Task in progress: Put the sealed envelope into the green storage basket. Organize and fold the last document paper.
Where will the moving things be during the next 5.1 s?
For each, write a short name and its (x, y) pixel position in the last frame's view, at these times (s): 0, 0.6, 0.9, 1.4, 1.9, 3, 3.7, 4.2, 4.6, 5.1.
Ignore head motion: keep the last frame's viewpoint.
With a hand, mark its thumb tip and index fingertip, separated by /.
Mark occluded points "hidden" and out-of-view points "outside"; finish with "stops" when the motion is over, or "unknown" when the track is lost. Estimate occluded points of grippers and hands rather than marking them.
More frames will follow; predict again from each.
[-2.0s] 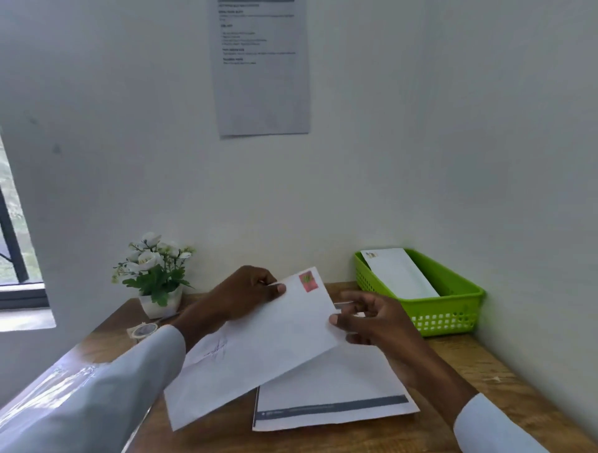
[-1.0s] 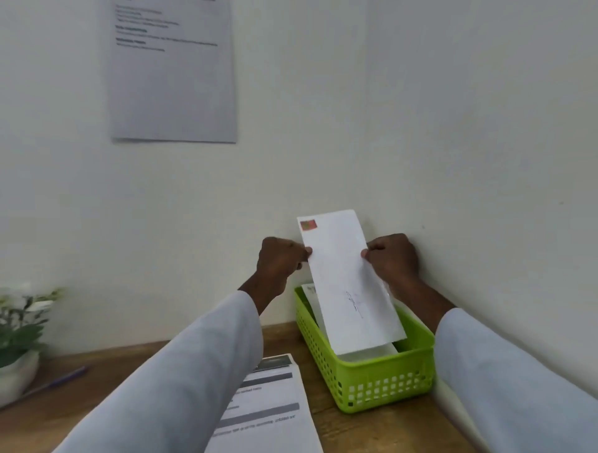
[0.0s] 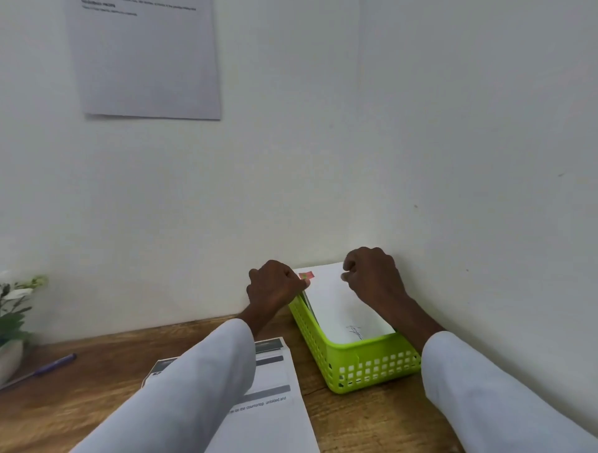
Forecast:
white envelope with red stamp: (340, 310) (323, 311) stops
printed paper document: (262, 411) (262, 411) (236, 408) (188, 422) (201, 427) outside (167, 424) (177, 395) (175, 387) (174, 399)
left hand: (308, 280)/(292, 291) (201, 385)/(166, 408) (144, 439)/(124, 418) (75, 429)/(61, 384) (26, 410)/(65, 382) (108, 436)/(118, 436) (50, 400)/(73, 383) (54, 429)/(86, 403) (33, 417)/(60, 405) (54, 420)/(74, 417)
right hand: (344, 275)/(345, 270) (274, 373)/(279, 378) (242, 411)/(274, 382) (192, 400)/(202, 384) (236, 375)/(207, 367) (151, 430)/(158, 431) (187, 413)/(193, 400) (227, 389)/(210, 383) (231, 359)/(220, 360) (240, 362)/(227, 357)

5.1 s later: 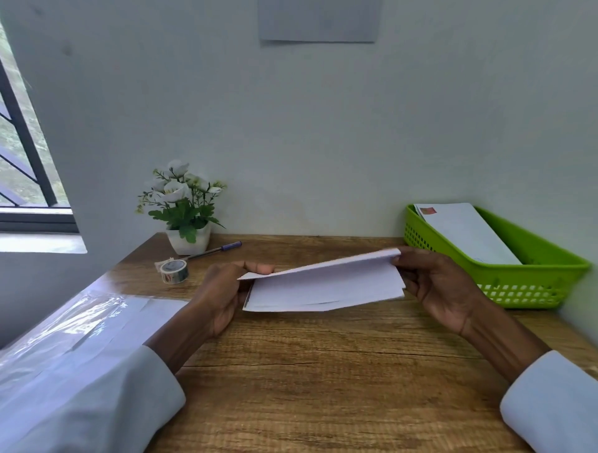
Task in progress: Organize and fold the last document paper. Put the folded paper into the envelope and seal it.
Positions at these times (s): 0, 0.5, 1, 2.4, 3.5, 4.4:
printed paper document: (325, 282) (324, 303) (320, 332) (333, 327) stops
plain white envelope: (129, 334) (129, 334) (129, 334) (129, 334) (120, 369) (90, 322)
left hand: (262, 272)/(274, 273) (269, 267)/(280, 278) (314, 296)/(316, 297) (316, 325)/(289, 286) (155, 302)/(124, 298) (164, 231)/(164, 243)
right hand: (393, 260)/(385, 253) (382, 283)/(375, 275) (310, 301)/(311, 303) (358, 326)/(368, 292) (160, 328)/(179, 287) (208, 266)/(213, 247)

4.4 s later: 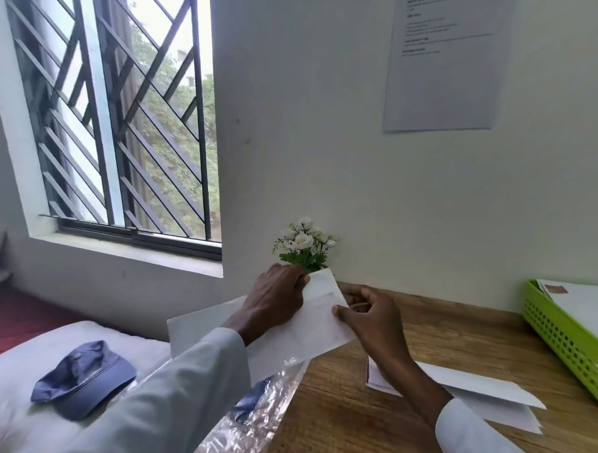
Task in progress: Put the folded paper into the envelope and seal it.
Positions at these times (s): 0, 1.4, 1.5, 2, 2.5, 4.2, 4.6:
printed paper document: (462, 394) (462, 394) (462, 394) (462, 394) (462, 394) (462, 394) (441, 375)
plain white envelope: (266, 332) (387, 316) (388, 317) (390, 316) (397, 318) (388, 310) (384, 313)
left hand: (305, 274)/(302, 283) (429, 282)/(425, 288) (431, 282)/(428, 288) (436, 283)/(434, 287) (448, 293)/(445, 298) (399, 351)/(404, 280) (396, 358)/(399, 282)
right hand: (335, 307)/(339, 292) (443, 320)/(452, 321) (444, 319)/(454, 322) (450, 315)/(459, 312) (446, 314)/(455, 314) (472, 335)/(460, 346) (444, 395)/(434, 343)

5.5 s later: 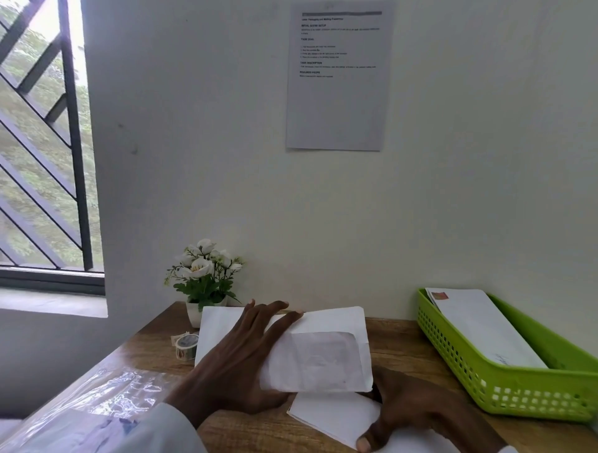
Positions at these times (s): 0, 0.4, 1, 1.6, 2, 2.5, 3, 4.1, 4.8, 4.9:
printed paper document: (360, 425) (387, 417) (403, 339) (395, 378) (396, 390) (400, 389) (390, 376) hidden hidden hidden
plain white envelope: (284, 349) (284, 345) (276, 329) (274, 343) (288, 352) (296, 360) (293, 354) (315, 356) (309, 333) (321, 326)
left hand: (299, 396)/(299, 308) (296, 392)/(297, 306) (292, 374)/(280, 292) (291, 388)/(295, 301) (299, 397)/(317, 316) (303, 402)/(329, 324) (304, 398)/(321, 318) (322, 406)/(330, 321) (331, 383)/(311, 299) (330, 362)/(309, 290)
right hand: (353, 443)/(340, 367) (362, 416)/(355, 363) (394, 328)/(407, 301) (385, 363)/(381, 341) (364, 365)/(363, 314) (374, 363)/(365, 354) (384, 352)/(386, 353) (366, 356)/(358, 346) (362, 337)/(365, 322) (372, 324)/(376, 310)

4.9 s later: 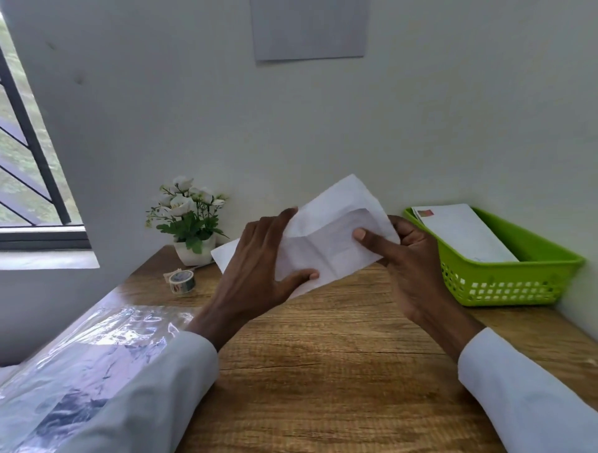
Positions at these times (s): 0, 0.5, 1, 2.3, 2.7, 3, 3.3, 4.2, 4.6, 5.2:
plain white envelope: (308, 243) (341, 229) (324, 240) (316, 258) (314, 252) (316, 243) (317, 242) (282, 310) (277, 324) (280, 330)
left hand: (319, 274)/(293, 210) (307, 243)/(282, 260) (311, 237)/(275, 208) (316, 249)/(317, 243) (307, 242)/(307, 233) (298, 231)/(297, 225) (316, 218)/(317, 216) (201, 285)/(202, 278) (232, 310)/(230, 283) (243, 283)/(233, 281)
right hand: (358, 235)/(362, 222) (397, 197)/(405, 165) (341, 230)/(362, 190) (333, 250)/(323, 234) (342, 238)/(334, 231) (352, 217)/(352, 214) (316, 206)/(315, 204) (327, 294)/(332, 270) (309, 322)/(320, 291) (273, 282)/(300, 289)

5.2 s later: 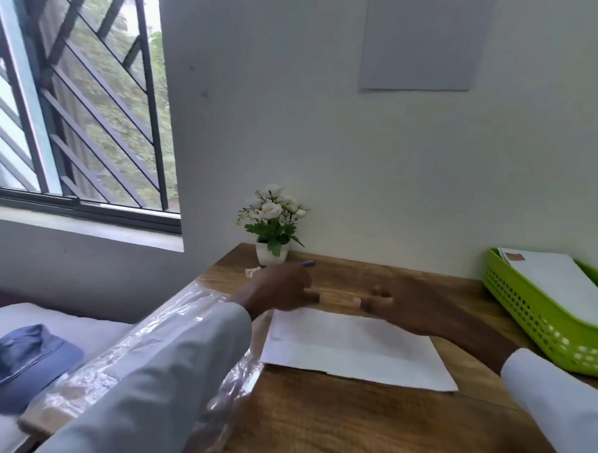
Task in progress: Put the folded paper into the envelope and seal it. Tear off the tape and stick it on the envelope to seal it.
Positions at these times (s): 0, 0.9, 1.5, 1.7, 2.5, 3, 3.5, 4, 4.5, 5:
small roll of patterned tape: (254, 273) (269, 280) (269, 273) (268, 274) (265, 275) stops
stamp-patterned piece of tape: hidden hidden hidden hidden (275, 281) (330, 282) (396, 309) (409, 313) (409, 308) (412, 313)
left hand: (322, 292)/(309, 289) (255, 266)/(257, 277) (271, 279)/(269, 273) (268, 280)/(271, 272) (256, 281)/(266, 267) (329, 263)/(324, 278) (403, 289)/(392, 297) (409, 315)/(408, 317) (404, 313)/(402, 315) (404, 311)/(402, 316)
right hand: (354, 297)/(376, 310) (260, 283)/(266, 279) (279, 278)/(275, 271) (269, 280)/(272, 276) (274, 279)/(278, 281) (341, 280)/(338, 284) (407, 284)/(400, 304) (431, 283)/(414, 313) (416, 314)/(416, 306) (420, 310)/(418, 305)

